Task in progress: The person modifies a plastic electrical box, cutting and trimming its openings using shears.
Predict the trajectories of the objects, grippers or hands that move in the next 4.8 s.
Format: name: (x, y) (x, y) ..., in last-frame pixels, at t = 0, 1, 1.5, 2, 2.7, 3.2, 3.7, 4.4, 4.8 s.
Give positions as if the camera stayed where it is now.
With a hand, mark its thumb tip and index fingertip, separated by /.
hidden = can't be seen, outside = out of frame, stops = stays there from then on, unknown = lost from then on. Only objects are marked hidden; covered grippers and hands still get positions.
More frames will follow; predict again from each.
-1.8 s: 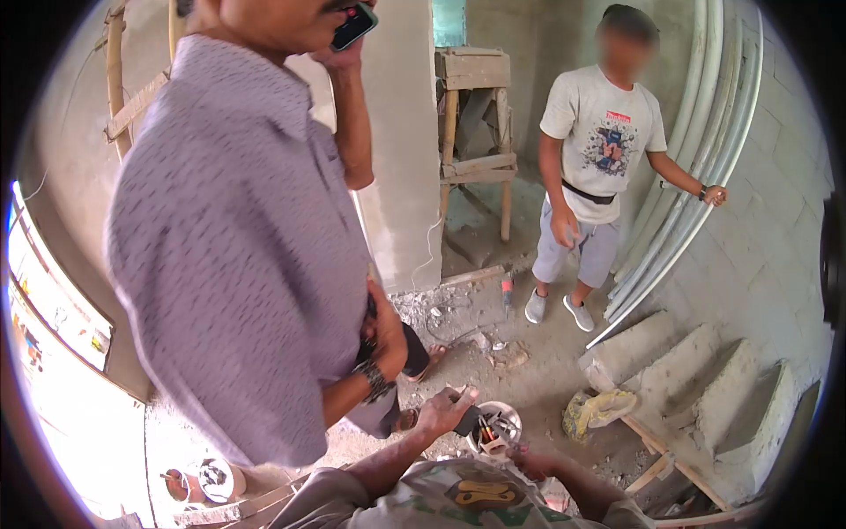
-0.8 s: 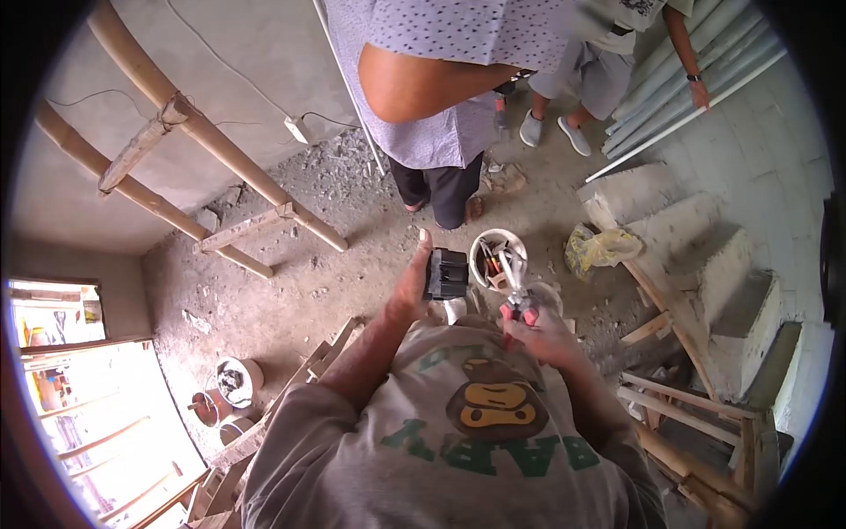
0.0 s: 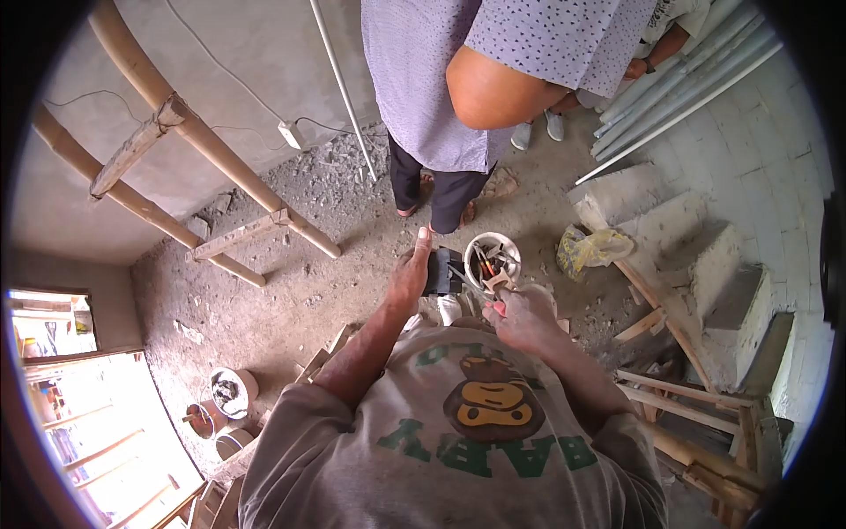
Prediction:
black plastic electrical box: (444, 271) (427, 255) (450, 251) (462, 252) (470, 250) (466, 253) (461, 254) (464, 248) (473, 251)
red-handled metal shears: (489, 296) (495, 275) (508, 251) (514, 245) stops
left hand: (420, 230)/(431, 254) (392, 218)/(421, 230) (414, 222)/(432, 232) (436, 223)/(440, 239) (463, 225)/(448, 234) (464, 229)/(448, 235) (440, 225)/(456, 235) (434, 218)/(465, 224) (444, 222)/(472, 230)
right hand: (488, 310)/(503, 307) (509, 292)/(517, 272) (521, 269)/(535, 237) (525, 259)/(544, 220) (524, 250)/(543, 217) (522, 259)/(540, 243) (531, 263)/(548, 232) (542, 256)/(559, 216) (533, 260)/(550, 231)

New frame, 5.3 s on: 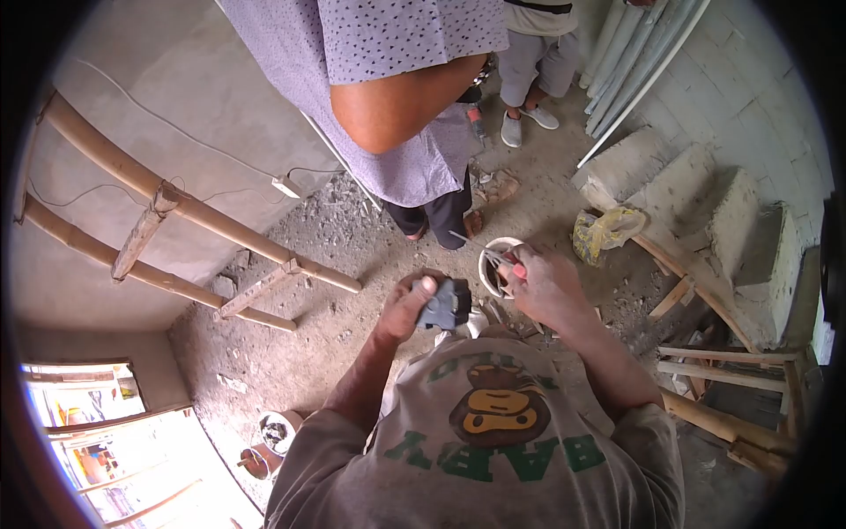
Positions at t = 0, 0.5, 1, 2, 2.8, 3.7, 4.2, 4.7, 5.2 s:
black plastic electrical box: (446, 304) (435, 266) (436, 259) (427, 264) (418, 275) (457, 288) (484, 290) (449, 259) (450, 260)
red-handled metal shears: (497, 259) (500, 261) (495, 258) (498, 263) (509, 263) (527, 283) (528, 279) (533, 303) (542, 308)
left hand: (429, 280)/(446, 279) (403, 262)/(419, 243) (431, 271)/(411, 249) (405, 274)/(404, 238) (390, 270)/(402, 246) (440, 259)/(454, 263) (473, 275)/(470, 252) (405, 225)/(455, 230) (407, 224)/(463, 237)
right hand: (510, 271)/(519, 265) (527, 282)/(534, 240) (506, 274)/(524, 249) (526, 276)/(531, 241) (516, 270)/(532, 258) (502, 293)/(508, 311) (502, 281)/(509, 300) (510, 319)/(508, 336) (526, 348)/(528, 332)

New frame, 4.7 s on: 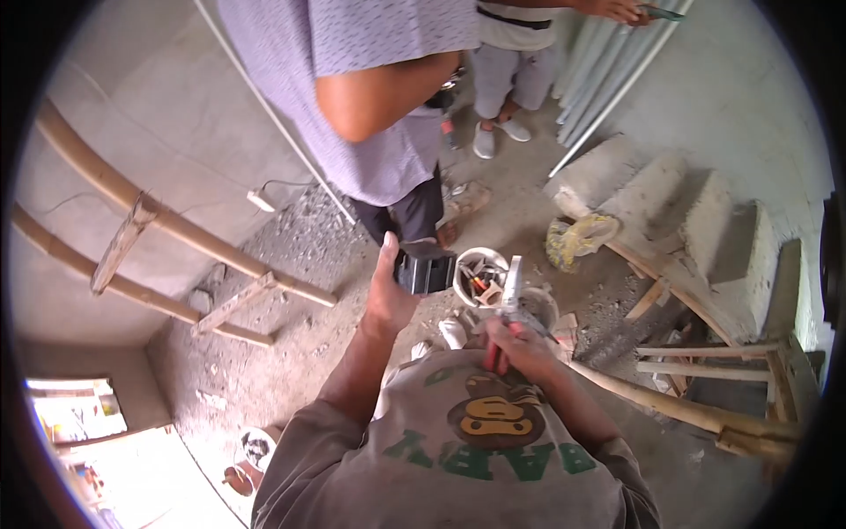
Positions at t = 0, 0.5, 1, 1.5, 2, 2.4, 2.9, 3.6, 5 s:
black plastic electrical box: (426, 270) (427, 270) (448, 284) (448, 295) (448, 299) (441, 295) (435, 299) (431, 298) (419, 289)
red-handled metal shears: (509, 309) (519, 314) (517, 281) (507, 293) (507, 304) (499, 306) (494, 313) (490, 312) (488, 294)
left hand: (382, 237)/(431, 241) (384, 236)/(439, 248) (420, 243)/(454, 266) (428, 248)/(460, 281) (438, 254)/(461, 293) (411, 240)/(457, 266) (416, 246)/(440, 270) (418, 245)/(439, 272) (396, 237)/(419, 258)
right hand: (488, 326)/(486, 343) (504, 353)/(506, 338) (533, 291)/(544, 268) (519, 301)/(535, 280) (519, 312)/(530, 300) (507, 324)/(520, 319) (498, 329)/(511, 324) (490, 328)/(513, 332) (502, 305)/(509, 291)

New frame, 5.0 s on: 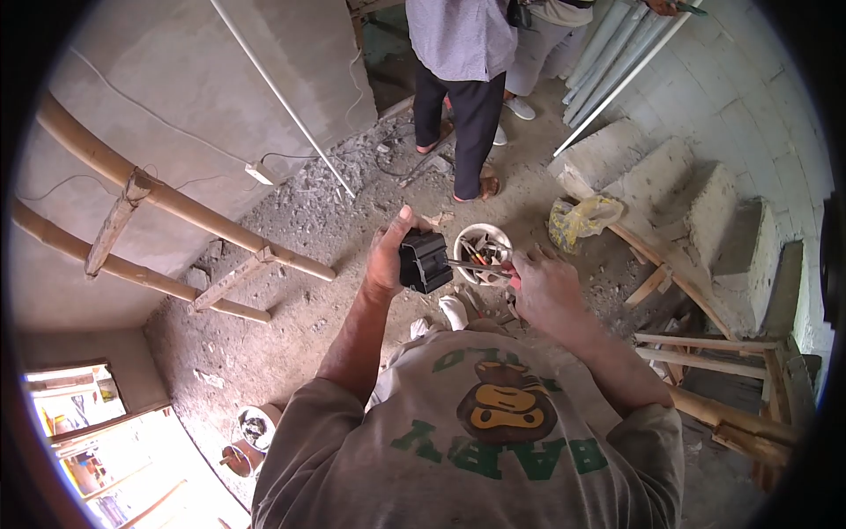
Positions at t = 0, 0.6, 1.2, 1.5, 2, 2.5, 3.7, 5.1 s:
black plastic electrical box: (424, 262) (430, 264) (424, 255) (411, 251) (430, 256) (419, 247) (423, 260) (426, 281)
red-handled metal shears: (496, 270) (495, 268) (490, 274) (500, 255) (454, 247) (463, 261) (489, 282) (492, 293)
left hand: (401, 207)/(425, 229) (417, 210)/(434, 235) (418, 208)/(416, 227) (374, 205)/(407, 222) (402, 212)/(423, 225) (385, 197)/(413, 217) (401, 201)/(430, 233) (433, 226)/(439, 259)
right hand: (510, 281)/(517, 267) (513, 276)/(516, 257) (510, 282)/(521, 269) (506, 267)/(515, 260) (452, 259)/(461, 252) (465, 270)/(477, 268) (492, 293)/(508, 286) (492, 310)/(509, 304)

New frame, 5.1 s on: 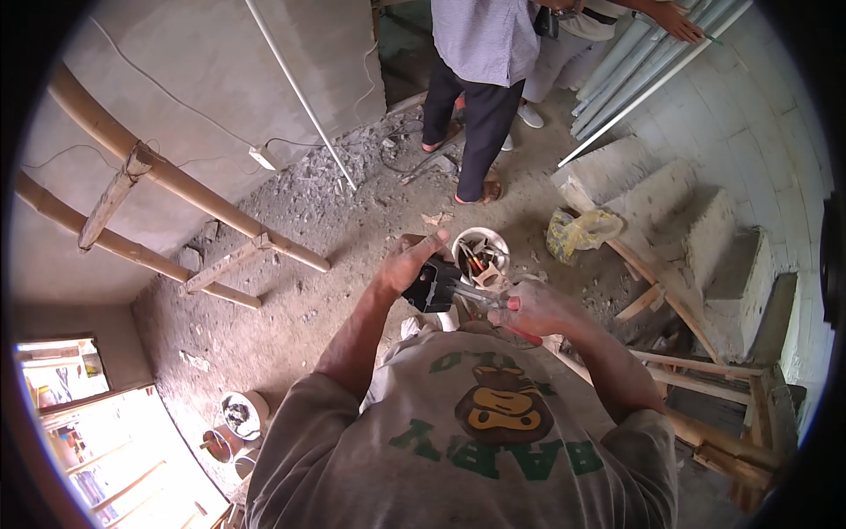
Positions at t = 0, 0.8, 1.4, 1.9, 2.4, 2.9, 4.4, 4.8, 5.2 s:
black plastic electrical box: (431, 284) (418, 260) (424, 264) (422, 251) (444, 256) (464, 264) (447, 227) (439, 234) (438, 243)
red-handled metal shears: (494, 300) (496, 288) (488, 286) (488, 273) (486, 264) (492, 259) (522, 270) (506, 287) (513, 279)
left hand: (443, 230)/(445, 263) (396, 198)/(429, 232) (410, 204)/(433, 236) (408, 195)/(424, 225) (418, 206)/(448, 233) (449, 226)/(451, 240) (416, 190)/(455, 214) (409, 188)/(453, 221) (416, 194)/(443, 225)
right hand: (493, 317)/(510, 312) (503, 297)/(508, 287) (502, 293)/(510, 285) (495, 286)/(511, 278) (468, 276)/(489, 258) (478, 278)/(489, 269) (504, 291)/(504, 289) (500, 326)/(504, 316) (500, 315)/(509, 311)

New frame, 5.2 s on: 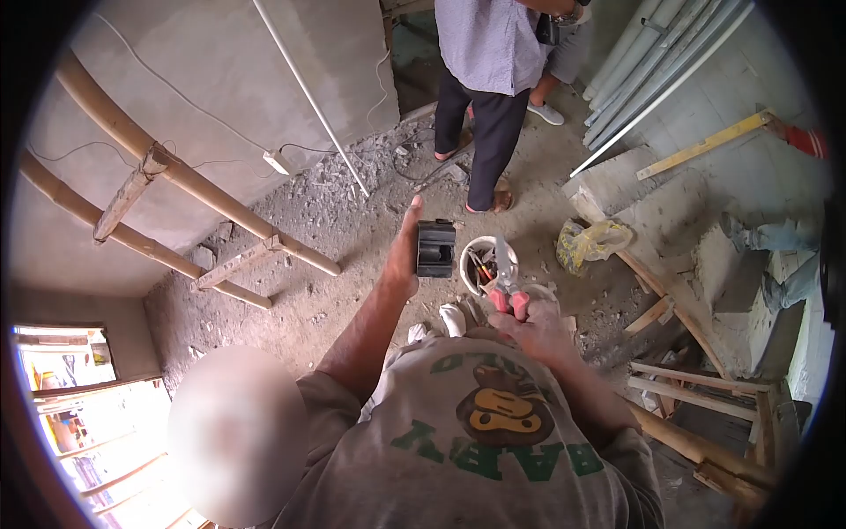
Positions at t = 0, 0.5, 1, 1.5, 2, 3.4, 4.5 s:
black plastic electrical box: (435, 249) (434, 243) (423, 234) (425, 232) (423, 240) (513, 345) (637, 296)
red-handled metal shears: (506, 286) (514, 301) (475, 284) (476, 280) (474, 282) (598, 351) (657, 312)
left hand: (413, 200)/(441, 231) (398, 201)/(435, 223) (382, 198)/(420, 208) (389, 200)/(414, 199) (388, 207)/(418, 211) (528, 304)/(520, 317) (642, 259)/(640, 276)
right hand: (492, 321)/(502, 318) (498, 332)/(492, 322) (479, 322)/(488, 326) (482, 304)/(475, 309) (475, 306)/(472, 318) (590, 351)/(576, 356) (643, 316)/(642, 316)

